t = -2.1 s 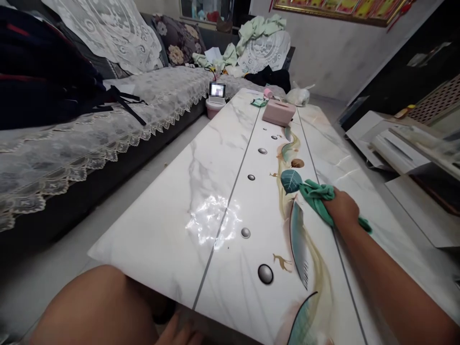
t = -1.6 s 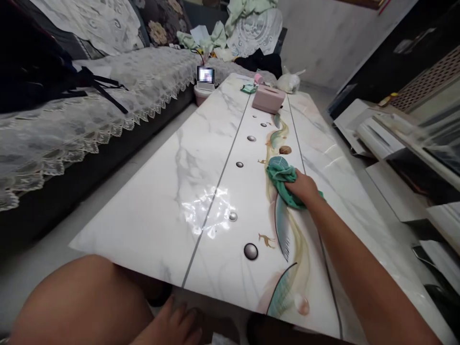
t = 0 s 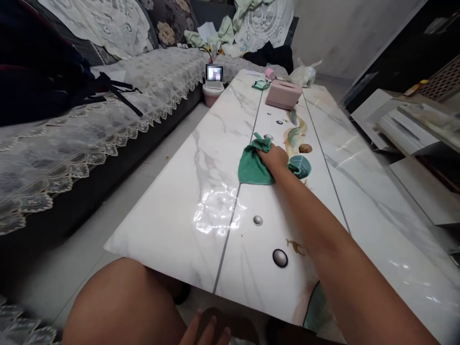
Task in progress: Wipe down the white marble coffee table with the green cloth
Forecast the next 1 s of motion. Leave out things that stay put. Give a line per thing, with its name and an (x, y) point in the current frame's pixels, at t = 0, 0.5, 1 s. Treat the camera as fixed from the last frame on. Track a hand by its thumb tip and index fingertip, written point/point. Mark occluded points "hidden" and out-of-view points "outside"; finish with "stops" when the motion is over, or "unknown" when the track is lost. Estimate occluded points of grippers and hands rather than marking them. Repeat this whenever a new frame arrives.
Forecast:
green cloth: (256, 163) (236, 178) (218, 245)
right hand: (258, 147)/(266, 149) (227, 179)/(229, 168) (213, 255)/(216, 234)

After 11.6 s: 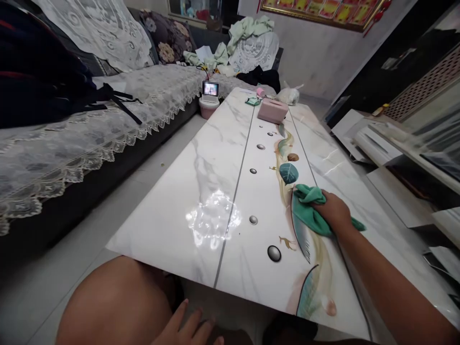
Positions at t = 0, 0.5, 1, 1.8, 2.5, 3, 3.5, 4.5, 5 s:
green cloth: (311, 208) (324, 196) (343, 248) (383, 303) (363, 216) (374, 223) (424, 304) (406, 299) (358, 223)
right hand: (309, 200)/(314, 195) (322, 188)/(331, 187) (342, 241)/(338, 231) (385, 291)/(376, 276) (361, 206)/(370, 209) (379, 218)/(394, 222) (434, 297)/(452, 304) (397, 279)/(408, 283) (354, 210)/(366, 212)

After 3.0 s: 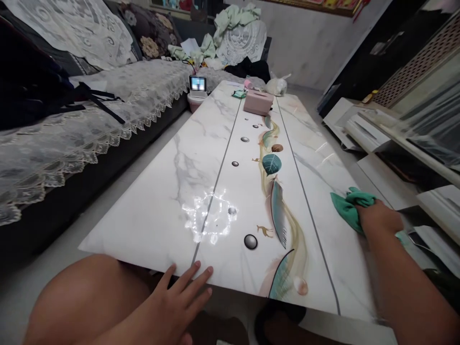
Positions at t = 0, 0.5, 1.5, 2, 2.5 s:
green cloth: (353, 207) (394, 279) (377, 275) (337, 208) (335, 219)
left hand: (198, 342)/(212, 290) (193, 337)/(211, 289) (196, 343)/(213, 291) outside/(213, 337) outside/(209, 332)
right hand: (357, 202)/(371, 205) (402, 271)/(419, 277) (368, 257)/(380, 260) (333, 195)/(345, 197) (332, 215)/(333, 209)

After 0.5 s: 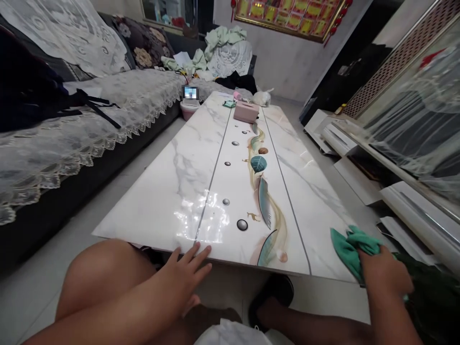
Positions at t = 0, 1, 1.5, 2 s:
green cloth: (353, 249) (340, 246) (311, 198) (310, 207)
left hand: (197, 301)/(211, 266) (200, 306)/(212, 267) (200, 322)/(213, 304) (202, 314)/(210, 300)
right hand: (357, 241)/(370, 246) (333, 232)/(343, 235) (307, 188)/(317, 189) (307, 203)/(309, 199)

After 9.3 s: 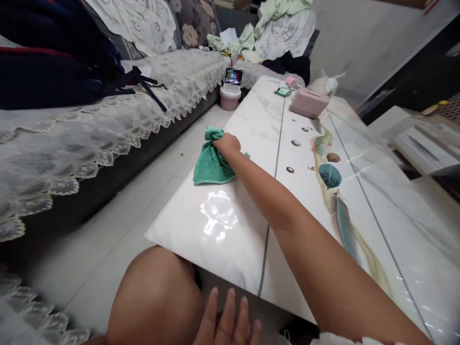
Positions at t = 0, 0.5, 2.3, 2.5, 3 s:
green cloth: (213, 159) (176, 249) (287, 227) (271, 187) (281, 191)
right hand: (213, 144)/(217, 143) (178, 279)/(179, 242) (287, 216)/(286, 207) (273, 178)/(273, 171) (295, 189)/(288, 180)

